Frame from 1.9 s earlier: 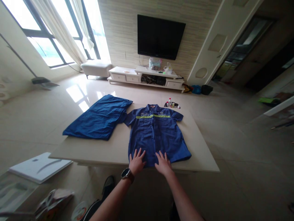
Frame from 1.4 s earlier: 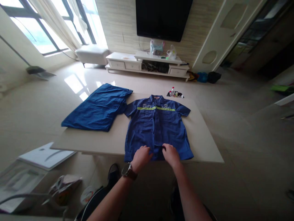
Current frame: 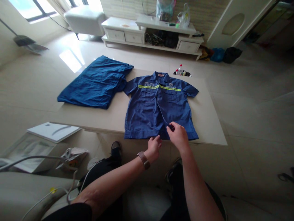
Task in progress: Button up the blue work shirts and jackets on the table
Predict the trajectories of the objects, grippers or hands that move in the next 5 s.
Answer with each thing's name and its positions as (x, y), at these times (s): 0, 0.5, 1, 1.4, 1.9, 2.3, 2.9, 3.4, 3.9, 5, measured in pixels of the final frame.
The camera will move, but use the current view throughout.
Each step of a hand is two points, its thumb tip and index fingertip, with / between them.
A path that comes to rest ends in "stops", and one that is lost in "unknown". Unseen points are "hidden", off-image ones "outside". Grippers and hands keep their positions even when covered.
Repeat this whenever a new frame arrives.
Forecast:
left hand: (158, 136)/(157, 137) (161, 131)/(157, 133) (163, 130)/(160, 129) (164, 128)/(160, 124) (163, 130)/(161, 130) (162, 129)/(160, 128) (161, 129)/(160, 129) (163, 128)/(158, 131) (161, 127)/(156, 129) (165, 129)/(163, 134)

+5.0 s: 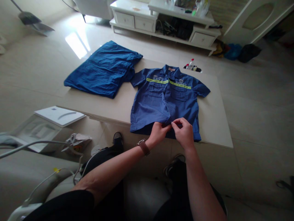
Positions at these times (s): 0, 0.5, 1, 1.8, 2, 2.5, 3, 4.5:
navy work shirt with yellow stripe: (167, 99) (167, 100) (167, 100) (166, 103) stops
left hand: (174, 125)/(171, 129) (171, 127)/(174, 125) (170, 123)/(168, 128) (161, 142)/(155, 149) (156, 126)/(153, 130) (146, 123)/(143, 120) (159, 124)/(159, 124) (162, 123)/(167, 120)
right hand: (173, 122)/(173, 125) (174, 125)/(175, 127) (171, 125)/(172, 127) (165, 129)/(166, 125) (168, 127)/(166, 121) (170, 127)/(167, 127) (170, 128)/(166, 125) (171, 123)/(167, 118)

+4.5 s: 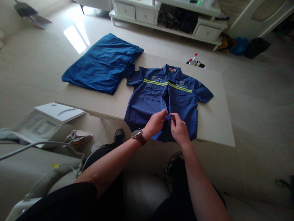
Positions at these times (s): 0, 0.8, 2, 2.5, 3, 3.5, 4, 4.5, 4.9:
navy work shirt with yellow stripe: (166, 102) (166, 102) (166, 105) (165, 110) stops
left hand: (163, 121)/(168, 118) (168, 120)/(165, 114) (165, 131)/(168, 126) (160, 128)/(162, 125) (162, 124)/(162, 123) (163, 125)/(162, 124) (163, 118)/(164, 118) (165, 119)/(166, 120) (164, 120)/(167, 120)
right hand: (171, 121)/(168, 115) (170, 120)/(168, 119) (168, 119)/(172, 118) (168, 127)/(168, 120) (168, 124)/(167, 120) (170, 124)/(169, 121) (171, 123)/(170, 121) (170, 122)/(168, 120) (170, 120)/(167, 120)

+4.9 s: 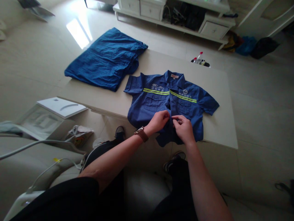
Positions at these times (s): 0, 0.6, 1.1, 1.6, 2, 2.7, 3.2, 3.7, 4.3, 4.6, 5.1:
navy work shirt with yellow stripe: (169, 109) (169, 110) (169, 111) (170, 115) (170, 115) (170, 116) (169, 116) (169, 117) (169, 118) (170, 123) (171, 122)
left hand: (167, 119)/(170, 119) (170, 119)/(170, 117) (170, 123)/(173, 119) (169, 131)/(172, 131) (164, 120)/(164, 117) (169, 117)/(169, 116) (169, 117)/(170, 117) (172, 116)/(170, 115) (172, 123)/(174, 120) (170, 131)/(173, 131) (171, 118)/(171, 115)
right hand: (173, 119)/(171, 119) (173, 118)/(174, 121) (175, 115)/(178, 117) (176, 121)/(176, 116) (176, 119)/(175, 116) (175, 118)/(174, 116) (173, 118)/(171, 117) (173, 118)/(173, 120) (175, 114)/(178, 115) (176, 117)/(177, 115) (177, 119)/(176, 118)

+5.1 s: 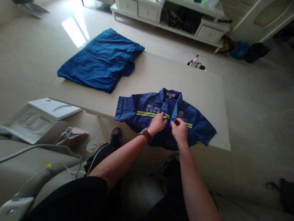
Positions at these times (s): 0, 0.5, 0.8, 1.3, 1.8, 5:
navy work shirt with yellow stripe: (166, 125) (166, 124) (166, 125) (166, 127) (166, 127) (166, 108)
left hand: (166, 121)/(166, 118) (166, 118)/(168, 119) (166, 120)/(168, 121) (169, 120)/(169, 121) (170, 121)/(167, 120) (151, 130)/(156, 121)
right hand: (172, 122)/(171, 121) (172, 122)/(171, 122) (170, 122)/(169, 121) (172, 121)/(170, 121) (172, 120)/(172, 122) (221, 103)/(217, 102)

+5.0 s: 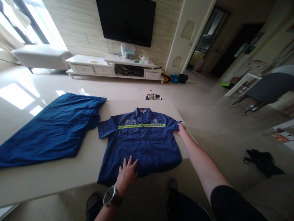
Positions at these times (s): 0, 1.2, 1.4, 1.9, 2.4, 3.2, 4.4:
left hand: (134, 174)/(137, 160) (137, 177)/(139, 165) (138, 176)/(140, 164) (138, 177)/(141, 162) (138, 177)/(139, 166) (116, 150)/(115, 139) unknown
right hand: (177, 121)/(176, 120) (160, 125)/(160, 121) (149, 126)/(149, 122) (100, 139)/(101, 138) (121, 129)/(120, 130) (138, 143)/(138, 142) (177, 171)/(176, 166)

